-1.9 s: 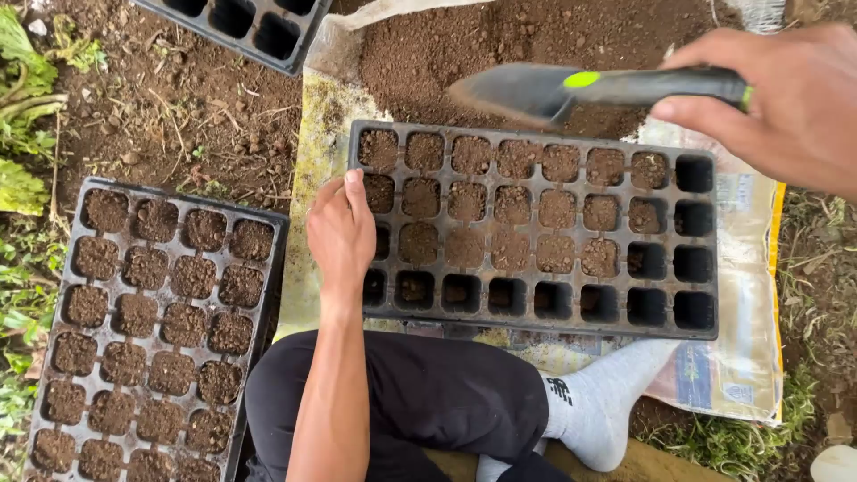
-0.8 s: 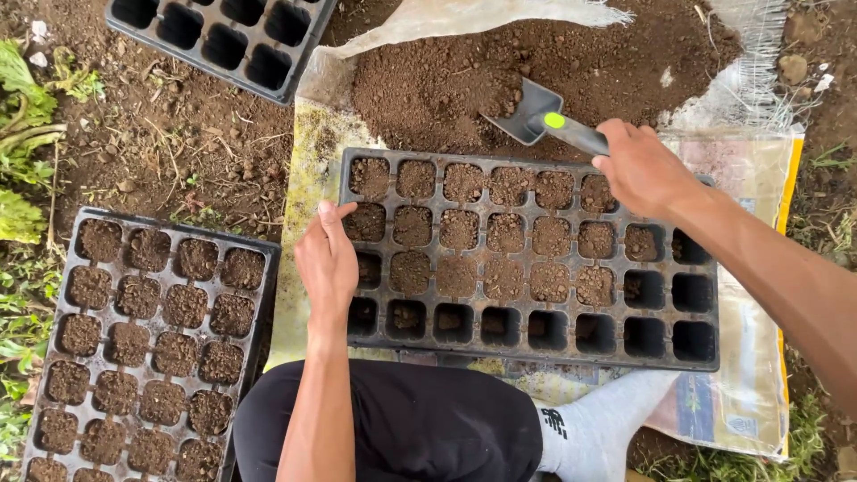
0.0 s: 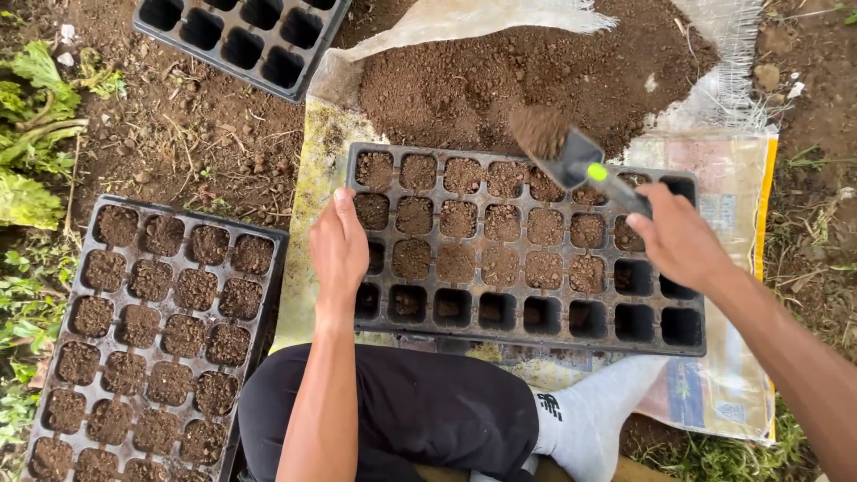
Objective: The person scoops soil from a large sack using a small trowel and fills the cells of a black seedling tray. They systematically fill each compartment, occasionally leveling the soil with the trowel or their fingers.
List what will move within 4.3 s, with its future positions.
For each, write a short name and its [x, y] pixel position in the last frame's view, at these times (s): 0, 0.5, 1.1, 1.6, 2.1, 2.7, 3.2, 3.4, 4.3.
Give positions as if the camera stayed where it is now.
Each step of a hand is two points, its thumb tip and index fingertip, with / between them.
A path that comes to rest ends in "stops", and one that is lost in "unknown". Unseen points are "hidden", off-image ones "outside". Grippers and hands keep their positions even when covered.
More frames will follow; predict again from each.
small gray trowel with green dot: [596, 171] [591, 178] [602, 186] [511, 249] [457, 268] [433, 260] [440, 265] [443, 267] [463, 266]
left hand: [338, 194]/[355, 190] [342, 191]/[355, 196] [341, 189]/[352, 199] [323, 183]/[330, 200] [303, 178]/[335, 202] [315, 178]/[336, 200] [314, 181]/[342, 202] [316, 179]/[346, 204] [321, 184]/[356, 219]
right hand: [632, 222]/[629, 205] [616, 228]/[629, 217] [619, 235]/[632, 228] [553, 287]/[552, 263] [508, 293]/[511, 266] [480, 272]/[466, 240] [489, 280]/[472, 250] [493, 285]/[475, 252] [522, 290]/[499, 248]

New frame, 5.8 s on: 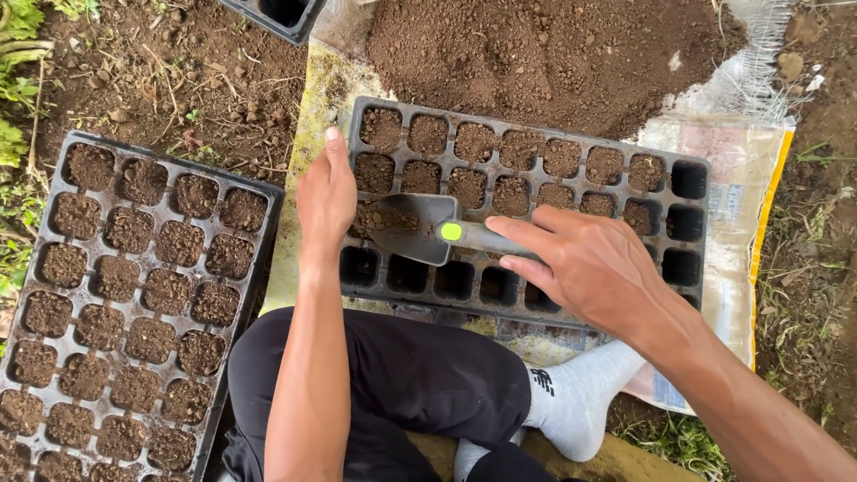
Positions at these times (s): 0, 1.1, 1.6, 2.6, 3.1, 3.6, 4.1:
small gray trowel with green dot: [451, 232] [461, 233] [450, 243] [573, 98] [593, 102] [620, 155] [616, 159]
left hand: [330, 135]/[343, 144] [332, 133]/[347, 151] [331, 131]/[337, 142] [360, 138]/[353, 154] stops
right hand: [510, 264]/[492, 224] [518, 267]/[504, 227] [507, 274]/[492, 243] [582, 147]/[593, 122] [610, 152]/[618, 123] [625, 209]/[642, 186] [614, 214]/[634, 193]

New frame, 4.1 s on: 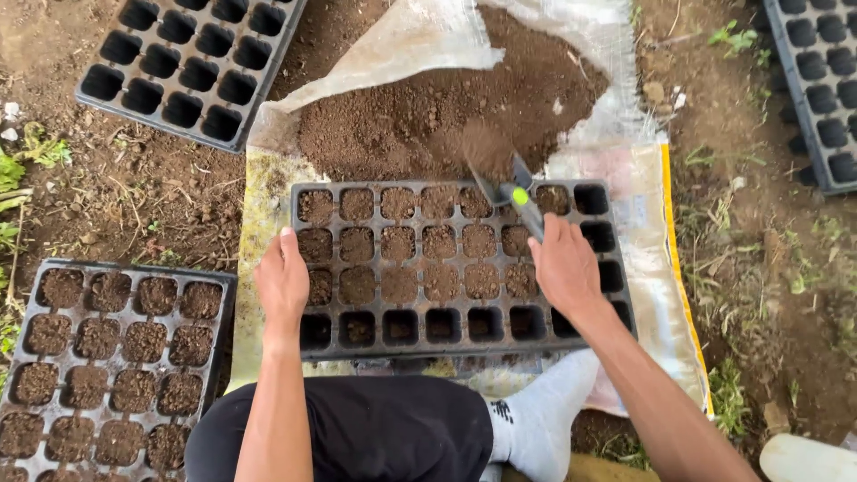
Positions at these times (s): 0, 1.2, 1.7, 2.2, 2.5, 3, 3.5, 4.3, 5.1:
small gray trowel with green dot: [520, 195] [509, 212] [507, 208] [513, 209] [510, 211] [504, 211] [559, 212] [659, 250] [660, 242]
left hand: [289, 226]/[289, 236] [287, 229]/[287, 237] [291, 248]/[288, 244] [288, 246]/[287, 246] [290, 240]/[287, 245] [292, 239]/[285, 246] [300, 239]/[288, 245] [309, 239]/[291, 237] [340, 246]/[324, 230]
right hand: [530, 242]/[545, 221] [527, 249]/[543, 234] [521, 241]/[538, 231] [526, 242]/[542, 231] [525, 242]/[541, 234] [521, 244]/[536, 235] [567, 254]/[578, 244] [681, 283]/[695, 269] [685, 276]/[696, 258]

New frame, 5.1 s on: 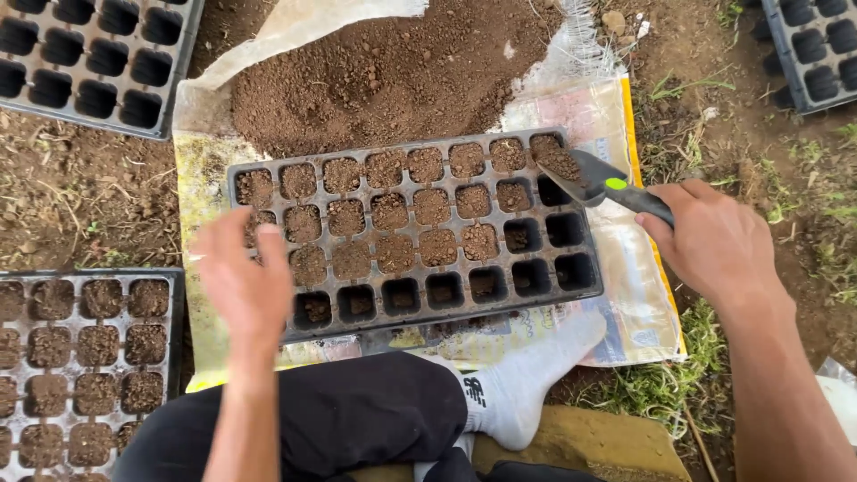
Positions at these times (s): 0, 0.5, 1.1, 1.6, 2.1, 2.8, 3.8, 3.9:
small gray trowel with green dot: [615, 183] [619, 181] [622, 175] [622, 161] [639, 145] [622, 162] [441, 115] [449, 119]
left hand: [267, 225]/[248, 209] [561, 354]/[530, 330] [585, 407]/[553, 387] [450, 304]/[453, 281] [255, 206]/[283, 195] [259, 201]/[250, 191] [272, 204]/[240, 198] [272, 205]/[243, 199]
right hand: [641, 218]/[653, 197] [649, 215]/[657, 193] [652, 207]/[661, 179] [652, 188]/[662, 179] [672, 172]/[684, 140] [655, 187]/[665, 162] [466, 154]/[472, 128] [474, 159]/[480, 132]

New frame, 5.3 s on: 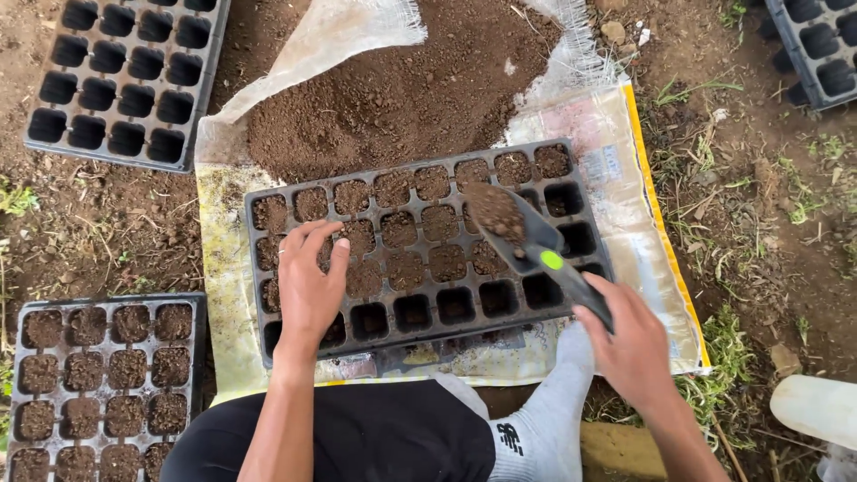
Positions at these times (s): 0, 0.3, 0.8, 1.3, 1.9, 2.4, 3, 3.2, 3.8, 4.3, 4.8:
small gray trowel with green dot: [550, 260] [628, 273] [621, 255] [629, 263] [631, 257] [633, 256] [632, 264] [630, 262] [631, 254] [631, 254] [643, 272]
right hand: [578, 312]/[585, 277] [654, 330]/[668, 299] [650, 304]/[659, 277] [660, 314]/[671, 283] [661, 304]/[670, 275] [662, 304]/[672, 272] [656, 310]/[665, 280] [658, 309]/[666, 278] [662, 297]/[664, 265] [660, 301]/[664, 267] [675, 325]/[676, 286]

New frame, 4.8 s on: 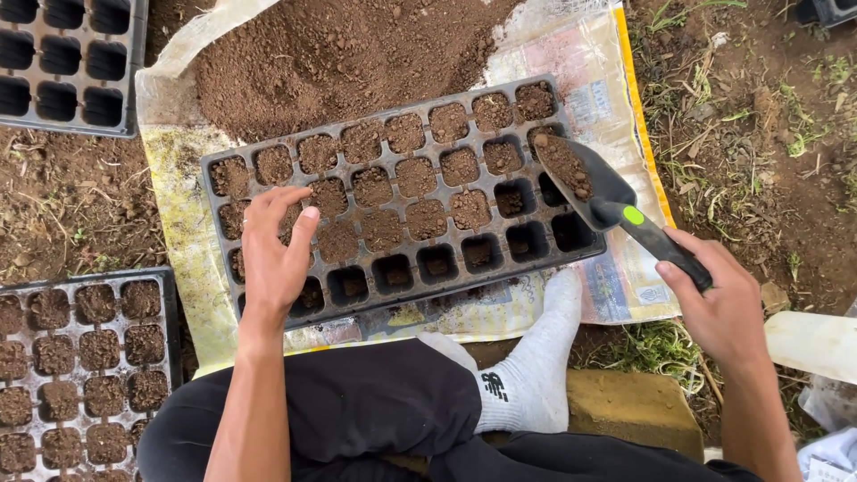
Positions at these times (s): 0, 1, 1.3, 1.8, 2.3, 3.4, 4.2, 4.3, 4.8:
small gray trowel with green dot: [632, 214] [601, 195] [582, 202] [588, 203] [588, 192] [574, 183] [581, 189] [587, 172] [413, 70]
left hand: [312, 211]/[311, 193] [308, 210]/[309, 192] [304, 211]/[305, 192] [306, 210]/[309, 192] [302, 214]/[303, 195] [301, 211]/[302, 192] [296, 211]/[297, 193] [287, 207]/[288, 190] [275, 212]/[213, 196]
right hand: [664, 268]/[666, 227] [637, 247]/[646, 210] [620, 246]/[621, 214] [628, 248]/[629, 212] [635, 233]/[631, 200] [625, 220]/[616, 184] [633, 227]/[628, 193] [636, 217]/[634, 178] [444, 105]/[447, 84]

